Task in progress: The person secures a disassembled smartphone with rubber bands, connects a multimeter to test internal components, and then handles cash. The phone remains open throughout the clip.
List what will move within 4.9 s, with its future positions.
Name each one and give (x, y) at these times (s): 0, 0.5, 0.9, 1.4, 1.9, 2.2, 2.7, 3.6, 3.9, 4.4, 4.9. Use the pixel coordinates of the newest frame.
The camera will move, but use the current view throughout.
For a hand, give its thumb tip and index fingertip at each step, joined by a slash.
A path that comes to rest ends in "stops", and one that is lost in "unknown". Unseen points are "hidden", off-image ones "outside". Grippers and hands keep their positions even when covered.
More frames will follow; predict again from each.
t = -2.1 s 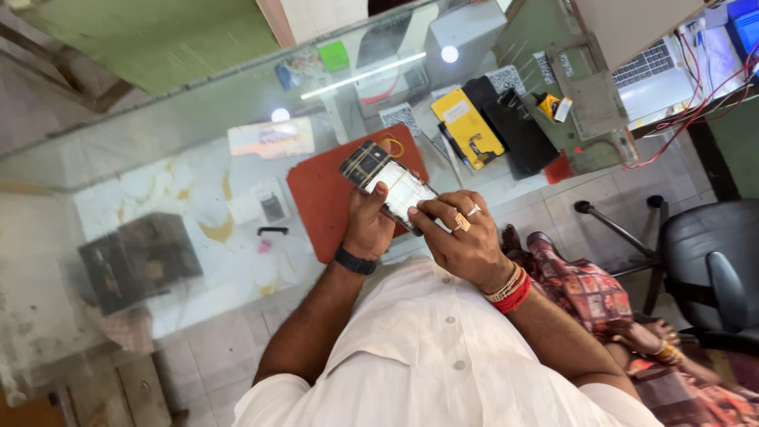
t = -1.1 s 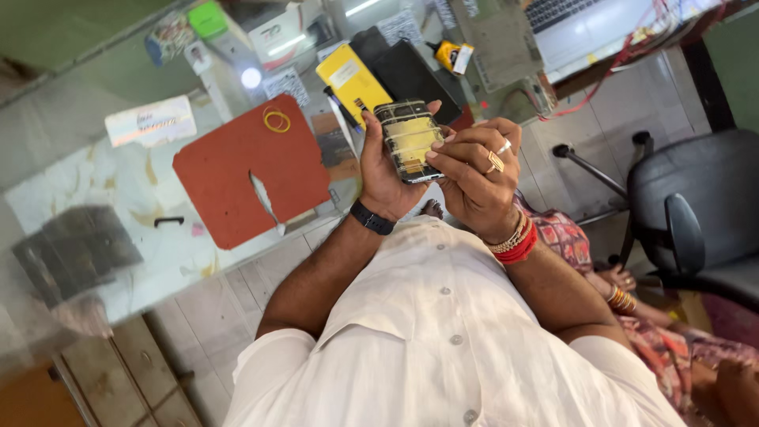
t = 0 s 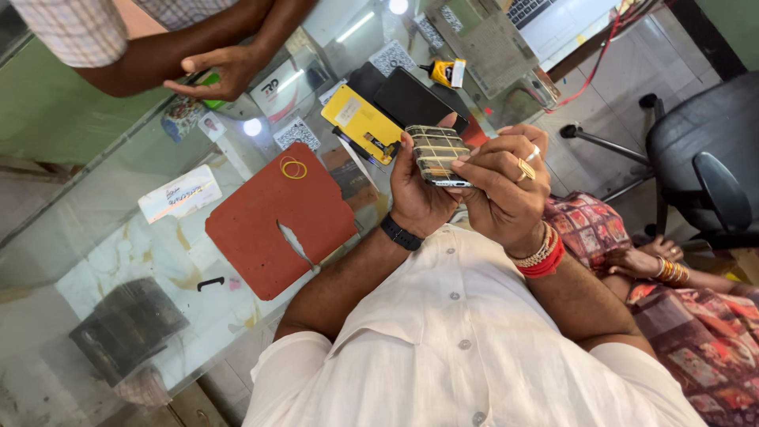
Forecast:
opened smartphone: (440, 157) (356, 185) (280, 258) (317, 237) (301, 228) (296, 195) (321, 192) (352, 194) (326, 184) (307, 173) (303, 177)
yellow rubber band: (294, 170) (294, 170) (303, 165) (317, 210) (334, 183) (358, 146) (345, 205) (347, 196) (323, 185) (301, 175) (299, 180)
left hand: (397, 131)/(452, 115) (310, 173)/(371, 146) (271, 254)/(265, 237) (304, 230)/(316, 210) (291, 220)/(301, 209) (290, 188)/(296, 173) (325, 177)/(303, 167) (357, 186)/(336, 168) (326, 171)/(307, 160) (296, 165)/(282, 164) (294, 167)/(275, 169)
right hand: (444, 182)/(456, 167) (427, 201)/(433, 180) (328, 172)/(323, 166) (334, 191)/(336, 190) (415, 106)/(424, 144) (362, 148)/(344, 137) (362, 226)/(330, 175) (366, 163)/(359, 166) (378, 205)/(346, 146) (376, 189)/(362, 151) (369, 183)/(363, 166)

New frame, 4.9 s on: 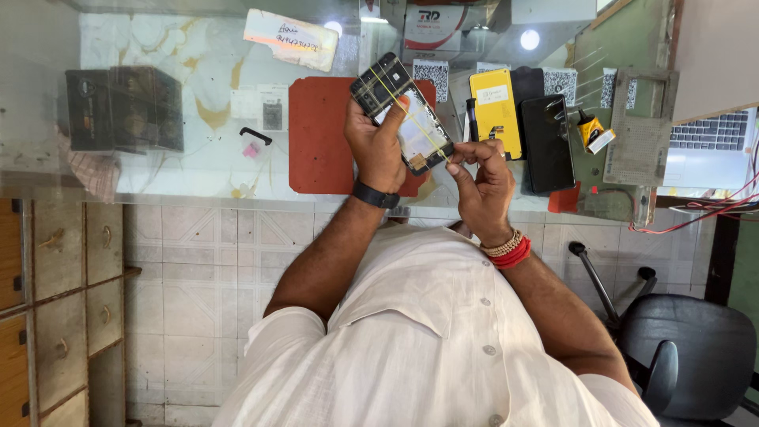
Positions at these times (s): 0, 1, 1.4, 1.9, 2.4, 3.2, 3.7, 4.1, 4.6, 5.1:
opened smartphone: (402, 114) (381, 128) (394, 171) (372, 171) (350, 129) (397, 114) (404, 119) (406, 150) (380, 104) (345, 26)
yellow rubber band: (406, 114) (382, 129) (394, 165) (367, 171) (338, 125) (382, 109) (392, 115) (398, 141) (366, 105) (337, 38)
thin tan rubber band: (408, 96) (408, 96) (408, 96) (411, 96) (369, 137) (398, 153) (419, 164) (423, 138) (391, 116) (423, 132)
left hand: (403, 99)/(384, 86) (372, 123)/(358, 110) (360, 171)/(353, 145) (367, 187)/(364, 168) (350, 135)/(355, 113) (393, 119)/(404, 98) (410, 129)/(412, 105) (408, 162)/(412, 141) (384, 111)/(382, 89) (341, 16)/outside
right hand: (448, 165)/(459, 147) (424, 174)/(437, 147) (439, 173)/(436, 160) (417, 118)/(419, 104) (383, 152)/(388, 149) (447, 147)/(442, 128) (393, 182)/(425, 131) (396, 156)/(422, 95) (386, 189)/(413, 146) (471, 208)/(465, 218)

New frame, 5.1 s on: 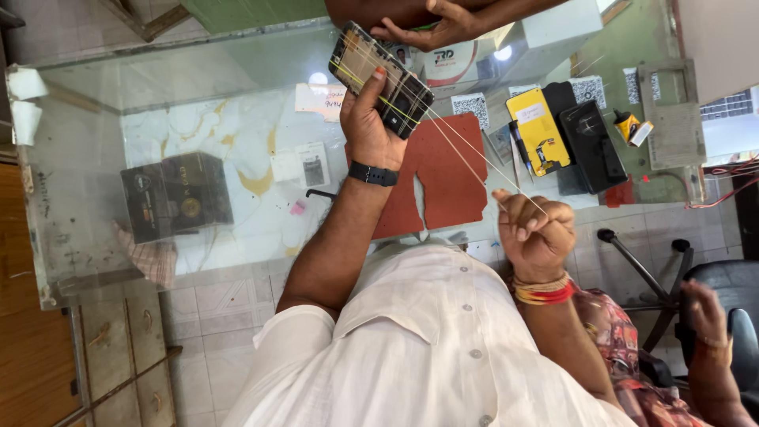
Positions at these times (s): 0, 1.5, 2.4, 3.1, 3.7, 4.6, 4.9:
opened smartphone: (379, 81) (454, 162) (438, 156) (438, 181) (448, 186) (451, 199) (446, 174)
yellow rubber band: (374, 93) (440, 165) (431, 159) (436, 186) (448, 198) (449, 209) (434, 178)
thin tan rubber band: (480, 160) (469, 164) (451, 153) (450, 163) hidden hidden (457, 173)
left hand: (377, 73)/(374, 59) (451, 181)/(447, 162) (390, 144)/(431, 141) (413, 175)/(461, 154) (434, 184)/(463, 164) (443, 186)/(474, 176) (411, 150)/(470, 155)
right hand: (536, 220)/(534, 230) (470, 173)/(465, 146) (467, 198)/(460, 179) (439, 177)/(451, 178) (461, 174)/(458, 174) (463, 168)/(470, 167) (462, 184)/(470, 168)

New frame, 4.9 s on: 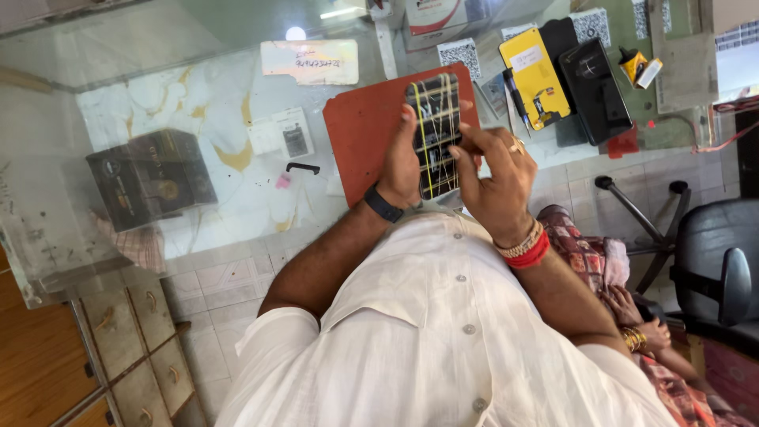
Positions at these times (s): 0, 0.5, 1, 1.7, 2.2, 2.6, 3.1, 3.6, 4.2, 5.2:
opened smartphone: (436, 135) (435, 124) (431, 125) (387, 154) (389, 168) (399, 134) (546, 113) (699, 132) (695, 131) hidden
yellow rubber band: (423, 140) (438, 121) (445, 114) (402, 145) (404, 157) (413, 125) (522, 119) (686, 141) (689, 141) hidden
thin tan rubber band: (448, 133) (432, 133) (418, 133) (370, 144) hidden hidden hidden hidden hidden hidden
left hand: (397, 110)/(461, 111) (409, 97)/(439, 91) (431, 140)/(431, 125) (394, 162)/(396, 154) (373, 191)/(419, 129) (385, 159)/(421, 107) (539, 149)/(536, 84) (703, 155)/(712, 131) (704, 146)/(695, 126) unknown
right hand: (454, 145)/(462, 127) (451, 171)/(459, 148) (468, 156)/(463, 141) (424, 176)/(419, 171) (424, 191)/(414, 185) (448, 180)/(438, 164) (552, 179)/(555, 162) (700, 175)/(674, 175) (755, 119)/(742, 126) outside

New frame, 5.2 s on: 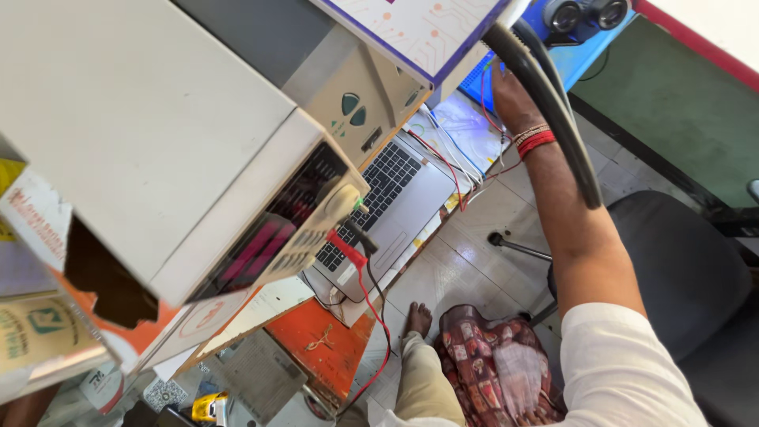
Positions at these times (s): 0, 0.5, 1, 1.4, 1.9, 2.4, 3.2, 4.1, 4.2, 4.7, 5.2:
opened smartphone: hidden hidden hidden outside outside outside (394, 380) outside outside outside outside
yellow rubber band: hidden hidden hidden hidden outside outside (375, 391) outside outside outside outside
black keypad phone: hidden hidden hidden (506, 98) (506, 98) (506, 98) (506, 98) (515, 204) (498, 260) (355, 370) (311, 350)
red cable with green plug: (504, 170) (506, 166) (521, 172) (534, 177) (499, 229) (488, 243) (489, 295) (479, 292) (476, 319) (358, 380) (344, 387)
white charging cable: hidden hidden hidden (507, 178) (507, 178) (507, 178) (507, 178) (469, 238) (453, 266) outside (341, 423)
right hand: (500, 63)/(497, 38) (482, 61)/(477, 38) (488, 88)/(491, 86) (568, 192)/(575, 199) (526, 208)/(535, 216) (515, 268)/(521, 263) (472, 217)/(474, 226) (489, 209)/(514, 191) (476, 272)/(494, 251) (382, 375)/(362, 336) (343, 341)/(323, 313)

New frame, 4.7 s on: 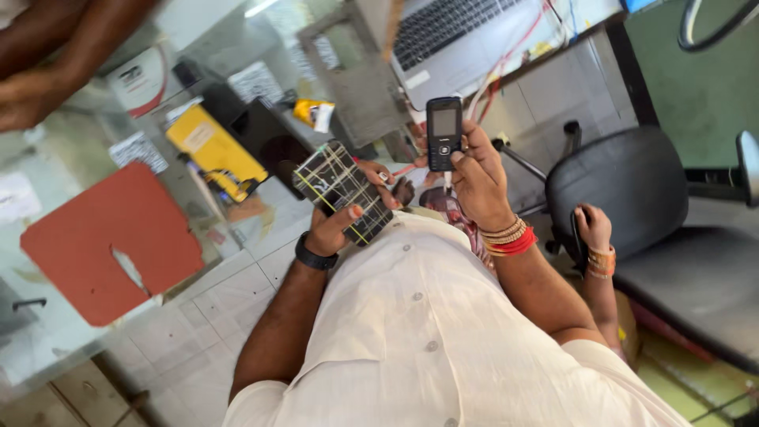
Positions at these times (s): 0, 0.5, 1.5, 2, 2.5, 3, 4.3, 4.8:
opened smartphone: (344, 193) (305, 203) (308, 211) (309, 215) (309, 215) (314, 219) (372, 190) (374, 152)
yellow rubber band: (330, 206) (294, 216) (297, 223) (299, 227) (300, 227) (304, 229) (349, 201) (356, 167)
black keypad phone: (444, 134) (401, 109) (371, 96) (365, 98) (362, 92) stops
red cable with green plug: (409, 168) (389, 176) (385, 179) (380, 182) (375, 188) (374, 185) (499, 208) (497, 210)
white charging cable: (449, 190) (425, 167) (453, 117) (406, 127) (405, 126) (404, 129) hidden (534, 138)
left hand: (359, 212)/(378, 180) (317, 216)/(336, 182) (319, 223)/(337, 190) (322, 229)/(339, 195) (321, 230)/(339, 197) (325, 234)/(346, 202) (369, 206)/(412, 188) (354, 131)/(403, 126)
right hand: (454, 155)/(445, 118) (421, 119)/(408, 89) (374, 116)/(384, 68) (388, 117)/(412, 82) (396, 114)/(405, 108) (396, 116)/(402, 114) (450, 223)/(458, 204) (414, 225)/(432, 214)

